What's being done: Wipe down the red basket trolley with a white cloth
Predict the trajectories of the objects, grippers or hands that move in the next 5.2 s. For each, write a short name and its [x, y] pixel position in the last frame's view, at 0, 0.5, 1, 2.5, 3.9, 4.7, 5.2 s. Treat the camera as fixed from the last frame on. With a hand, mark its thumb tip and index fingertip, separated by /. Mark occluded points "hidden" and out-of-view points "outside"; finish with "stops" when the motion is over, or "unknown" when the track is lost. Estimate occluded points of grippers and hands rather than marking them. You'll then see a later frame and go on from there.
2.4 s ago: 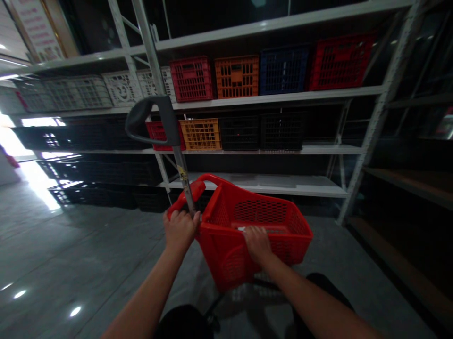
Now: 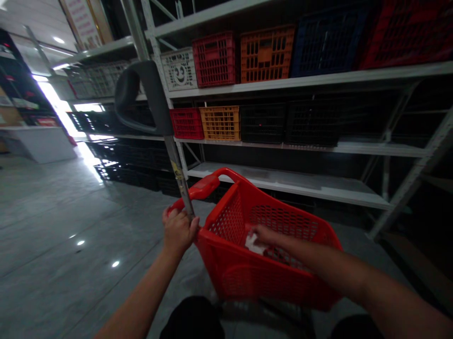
red basket trolley: [260, 247] [264, 245] [264, 245] [265, 243] [266, 241] [262, 238] [255, 233]
white cloth: [253, 244] [218, 234] [220, 234] [228, 243] [216, 232] [223, 234] [323, 273]
left hand: [197, 218]/[193, 223] [205, 216]/[200, 221] [205, 217]/[201, 220] [206, 215]/[202, 219] [206, 213]/[201, 215] [204, 209]/[198, 211] [203, 203]/[195, 200]
right hand: [251, 234]/[244, 224] [223, 233]/[215, 218] [218, 247]/[215, 220] [233, 247]/[235, 226] [220, 233]/[219, 231] [231, 234]/[230, 235] [323, 272]/[316, 271]

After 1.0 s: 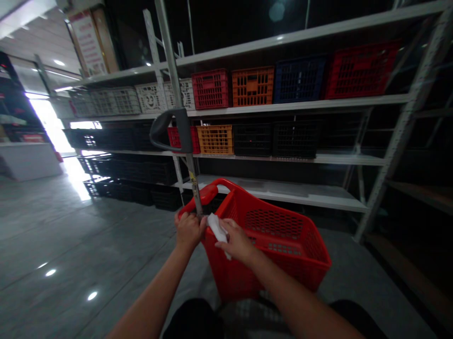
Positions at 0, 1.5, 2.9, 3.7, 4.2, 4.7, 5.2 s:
red basket trolley: [256, 243] [257, 241] [258, 240] [255, 238] [250, 235] [245, 229] [246, 232]
white cloth: [218, 232] [225, 241] [215, 232] [220, 234] [305, 262] [281, 277] [285, 253]
left hand: [206, 218]/[202, 222] [206, 217]/[202, 221] [206, 215]/[201, 219] [204, 213]/[198, 215] [203, 208]/[196, 207] [271, 253]/[270, 255] [259, 251]/[260, 259]
right hand: [217, 242]/[214, 220] [229, 244]/[230, 227] [218, 233]/[216, 232] [227, 234]/[226, 235] [305, 261]/[299, 261] [284, 276]/[278, 271] [288, 256]/[281, 254]

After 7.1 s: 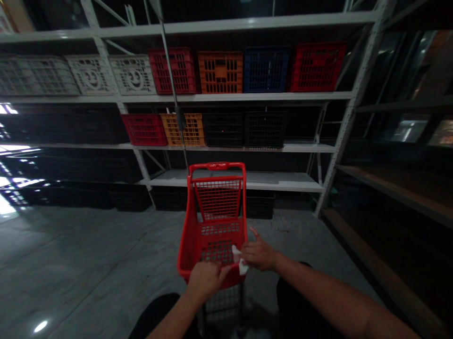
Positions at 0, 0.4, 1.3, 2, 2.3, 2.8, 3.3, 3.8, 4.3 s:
red basket trolley: [216, 228] [217, 227] [216, 225] [214, 228] [212, 231] [209, 234] [205, 233] [201, 235] [192, 225]
white cloth: [240, 259] [253, 211] [242, 233] [239, 216] [214, 272] [240, 208] [220, 230] [260, 178] [238, 204]
left hand: [229, 265]/[219, 273] [228, 262]/[217, 270] [226, 260]/[216, 269] [215, 270]/[205, 278] [204, 279]/[194, 287] [196, 284]/[188, 286] [205, 271]/[202, 273] [170, 274]/[167, 285] [225, 210]/[220, 219]
right hand: [243, 259]/[238, 258] [256, 211]/[254, 213] [240, 226]/[242, 232] [237, 214]/[238, 216] [216, 277]/[217, 271] [235, 214]/[234, 213] [225, 233]/[221, 235] [264, 180]/[261, 181] [244, 207]/[243, 208]

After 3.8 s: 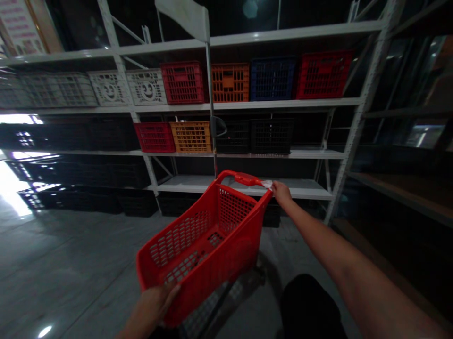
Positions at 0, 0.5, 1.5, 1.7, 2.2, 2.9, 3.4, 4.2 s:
red basket trolley: [209, 245] [200, 233] [202, 237] [201, 239] [202, 240] [201, 244] [203, 236] [213, 234]
white cloth: [268, 186] [246, 213] [267, 205] [263, 202] [265, 206] [268, 214] [273, 218] [265, 192]
left hand: [178, 285]/[174, 297] [233, 219]/[228, 228] [226, 230]/[219, 239] [224, 232]/[216, 242] [236, 233]/[224, 241] [238, 233]/[226, 240] [221, 229]/[216, 239] [242, 224]/[235, 226]
right hand: [272, 187]/[270, 189] [253, 216]/[251, 217] [269, 209]/[268, 211] [266, 201]/[265, 202] [265, 214]/[265, 215] [276, 214]/[277, 216] [272, 221]/[270, 222] [271, 203]/[266, 199]

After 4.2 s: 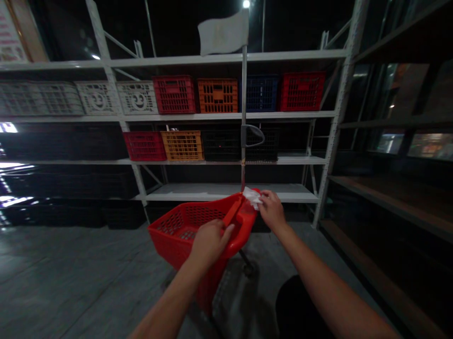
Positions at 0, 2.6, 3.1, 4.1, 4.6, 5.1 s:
red basket trolley: [204, 239] [205, 235] [211, 233] [213, 231] stops
white cloth: [253, 197] [247, 211] [243, 215] [247, 214] [248, 214] [257, 200]
left hand: [231, 227]/[225, 231] [209, 248]/[199, 243] [200, 242]/[190, 242] [203, 238]/[190, 238] stops
right hand: [258, 207]/[254, 204] [240, 203]/[241, 203] [249, 218]/[242, 217] [252, 210]/[250, 213] [254, 229]/[245, 224] [258, 203]/[257, 205]

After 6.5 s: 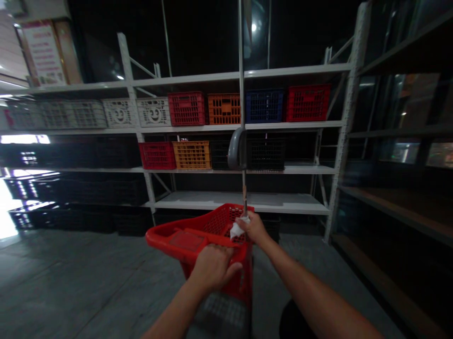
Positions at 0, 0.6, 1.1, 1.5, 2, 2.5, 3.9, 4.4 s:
red basket trolley: [216, 239] [223, 241] [236, 235] [241, 237] [249, 242] [248, 256] [246, 251] [247, 250]
white cloth: [238, 229] [231, 236] [233, 238] [248, 226] [229, 230] [210, 242] hidden [206, 229]
left hand: [243, 263]/[231, 259] [222, 259]/[220, 255] [205, 237]/[206, 238] [230, 226]/[220, 232] [215, 232]/[208, 238] [201, 243]/[195, 253] stops
right hand: [237, 217]/[239, 219] [229, 224]/[232, 228] [234, 240]/[230, 237] [256, 230]/[253, 227] [235, 228]/[227, 222] [213, 237]/[204, 236] unknown

